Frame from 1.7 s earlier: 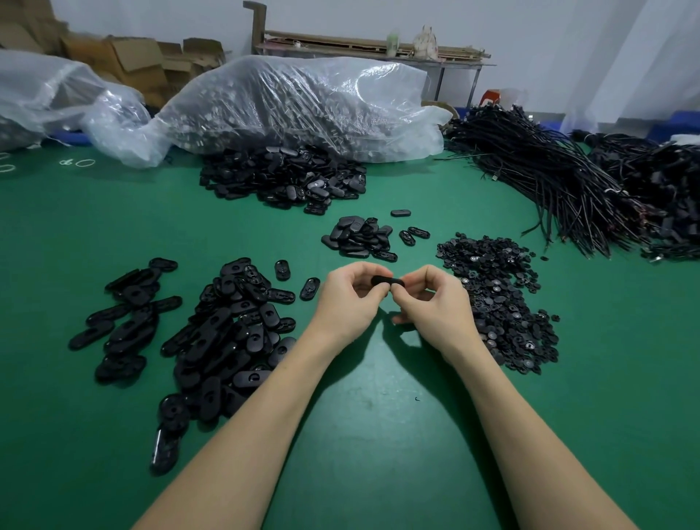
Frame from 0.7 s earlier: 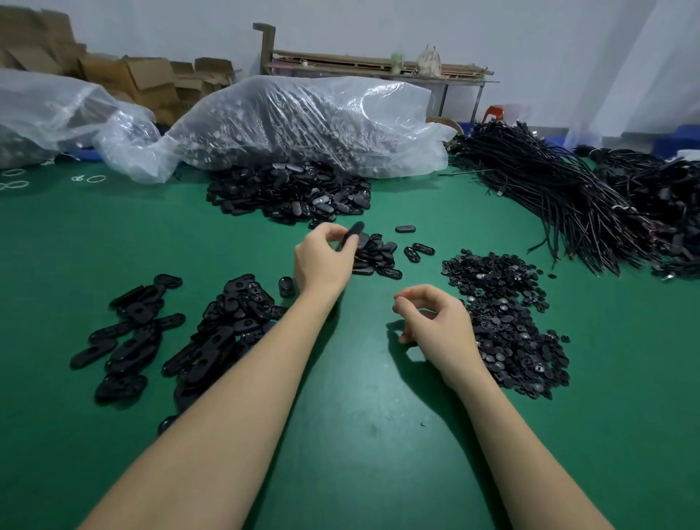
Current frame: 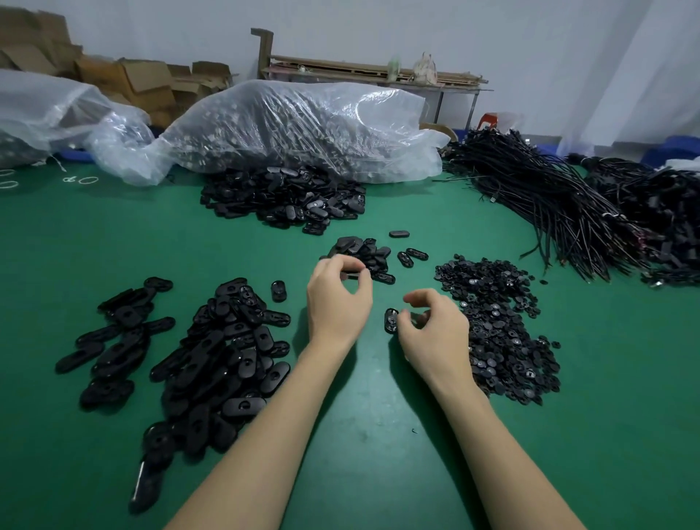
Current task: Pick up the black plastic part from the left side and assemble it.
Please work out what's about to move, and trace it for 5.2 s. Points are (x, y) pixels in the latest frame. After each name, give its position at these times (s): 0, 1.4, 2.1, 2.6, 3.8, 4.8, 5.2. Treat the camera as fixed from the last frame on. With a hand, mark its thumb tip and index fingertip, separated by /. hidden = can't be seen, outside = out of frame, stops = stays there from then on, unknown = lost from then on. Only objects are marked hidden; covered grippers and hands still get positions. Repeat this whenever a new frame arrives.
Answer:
black oval plastic part: (392, 320) (381, 305) (374, 296) stops
left hand: (363, 270)/(364, 269) (376, 313)/(378, 293) (368, 306)/(370, 290) (368, 306)/(368, 287) (374, 304)/(372, 286) (376, 306)/(378, 288) (365, 304)/(374, 292)
right hand: (405, 307)/(405, 298) (395, 309)/(392, 295) (450, 315)/(450, 305) (464, 317)/(450, 309) (381, 297)/(381, 295) (383, 297)/(384, 298) (378, 301)/(386, 294)

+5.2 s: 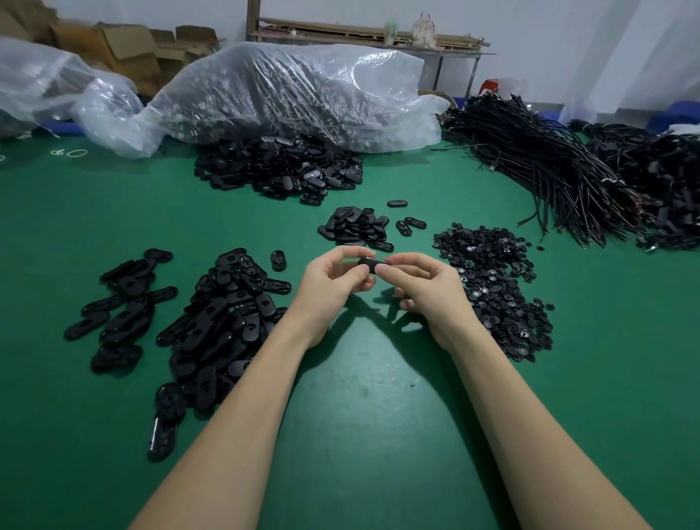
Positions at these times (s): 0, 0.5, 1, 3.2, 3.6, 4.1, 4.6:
black oval plastic part: (278, 259) (278, 259) (278, 259) (286, 258) (353, 248) (368, 253) (367, 258)
left hand: (365, 271)/(373, 259) (369, 277)/(376, 267) (372, 277)/(379, 270) (361, 284)/(359, 267) (352, 255)/(343, 240) (364, 258)/(361, 247) (363, 263)/(362, 253)
right hand: (377, 267)/(385, 261) (378, 272)/(382, 271) (380, 277)/(388, 278) (297, 252)/(287, 254) (368, 248)/(359, 241) (396, 255)/(386, 250) (455, 267)/(447, 260)

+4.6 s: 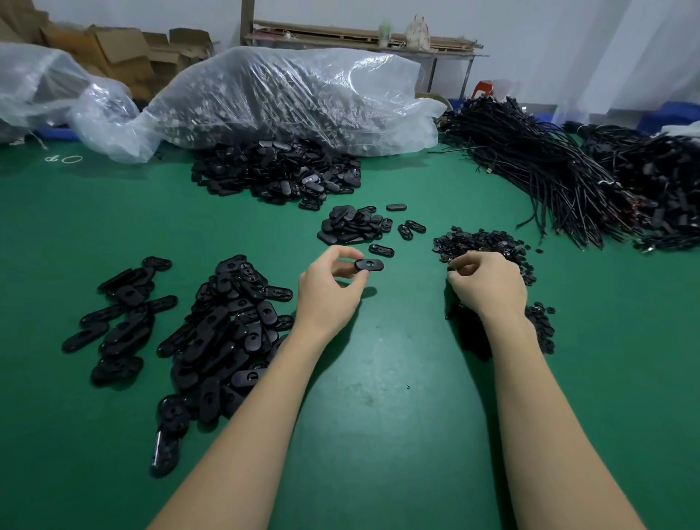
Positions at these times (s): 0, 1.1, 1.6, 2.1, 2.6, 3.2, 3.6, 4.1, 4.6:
left hand: (365, 269)/(364, 258) (366, 271)/(364, 259) (365, 269)/(361, 259) (364, 265)/(355, 260) (364, 261)/(362, 244) (357, 259)/(352, 250) (353, 256)/(349, 252) (357, 258)/(356, 249) (362, 263)/(357, 255)
right hand: (456, 271)/(448, 264) (454, 274)/(440, 269) (388, 252)/(393, 250) (378, 265)/(382, 259) (380, 266)/(380, 261) (377, 260)/(380, 260) (374, 259)/(372, 252) (371, 262)/(373, 259) (368, 262)/(371, 259)

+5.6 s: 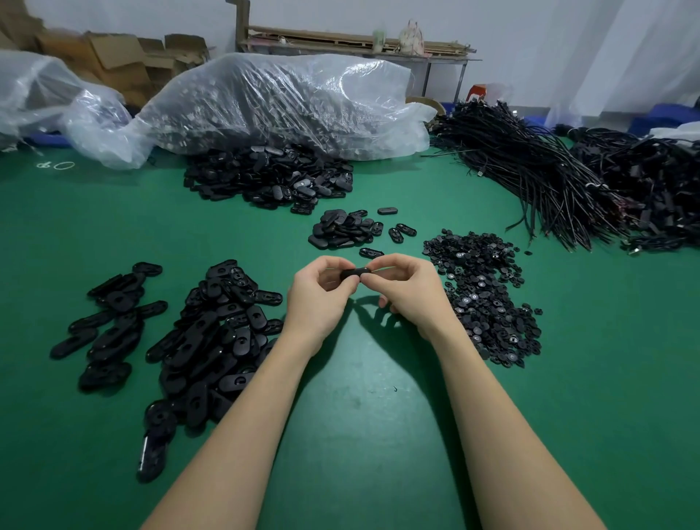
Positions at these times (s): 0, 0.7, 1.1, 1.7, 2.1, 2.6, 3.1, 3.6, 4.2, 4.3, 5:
black oval plastic part: (355, 273) (362, 277) (362, 279) (362, 277) (363, 281) (358, 254) (341, 219) hidden hidden hidden hidden
bunch of black oval plastic parts: (114, 325) (114, 325) (114, 325) (114, 325) (114, 325) (114, 325) (114, 325) (114, 325) (114, 325) (116, 317) (224, 287)
left hand: (355, 279)/(353, 268) (360, 283)/(361, 273) (361, 281)/(361, 275) (363, 282)/(362, 273) (362, 282)/(363, 276) (363, 260)/(355, 249) (354, 215)/(335, 209) (329, 252)/(329, 246) (189, 241)/(157, 235) (172, 253)/(138, 250) (215, 269)/(223, 257)
right hand: (361, 275)/(366, 271) (366, 280)/(375, 279) (365, 282)/(374, 281) (367, 281)/(375, 280) (366, 286)/(375, 284) (375, 261)/(375, 259) (371, 268)/(369, 270) (342, 265)/(339, 269) (321, 285)/(321, 288) stops

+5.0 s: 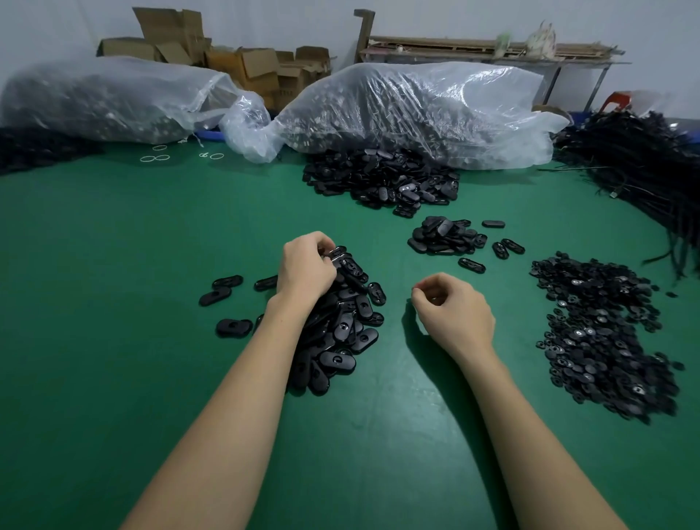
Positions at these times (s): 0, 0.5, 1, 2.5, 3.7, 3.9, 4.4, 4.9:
black oval plastic part: hidden hidden (384, 234) (465, 272) (461, 267) (460, 263) (464, 266) (468, 270)
left hand: (323, 256)/(331, 247) (353, 255)/(346, 242) (392, 233)/(396, 228) (458, 273)/(454, 275) (461, 273)/(462, 252) (452, 263)/(451, 257) (457, 266)/(458, 261) (460, 267)/(461, 262)
right hand: (418, 287)/(417, 291) (417, 287)/(416, 290) (419, 285)/(417, 289) (498, 273)/(502, 275) (476, 272)/(478, 265) (469, 273)/(470, 268) stops

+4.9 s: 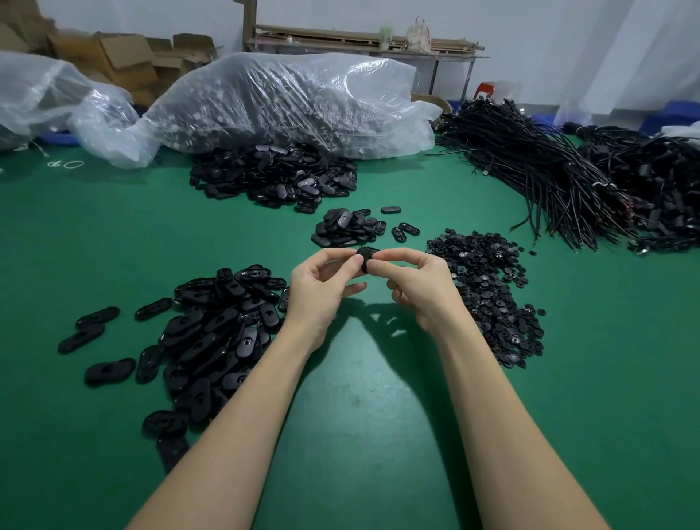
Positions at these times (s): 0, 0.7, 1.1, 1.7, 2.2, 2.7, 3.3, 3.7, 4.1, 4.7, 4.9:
black oval plastic part: (366, 259) (359, 266) (364, 271) (367, 270) (368, 272) (375, 272) (368, 263) (362, 268) stops
left hand: (359, 258)/(359, 253) (362, 271)/(359, 264) (368, 277)/(363, 269) (369, 277)/(366, 267) (370, 277)/(367, 269) (376, 279)/(371, 267) (359, 265)/(359, 256) (361, 272)/(366, 265) stops
right hand: (365, 264)/(371, 261) (368, 267)/(369, 265) (374, 274)/(376, 271) (374, 275)/(378, 272) (375, 278)/(380, 274) (380, 275)/(385, 273) (377, 267)/(376, 263) (372, 272)/(373, 265) (368, 275)/(371, 269) stops

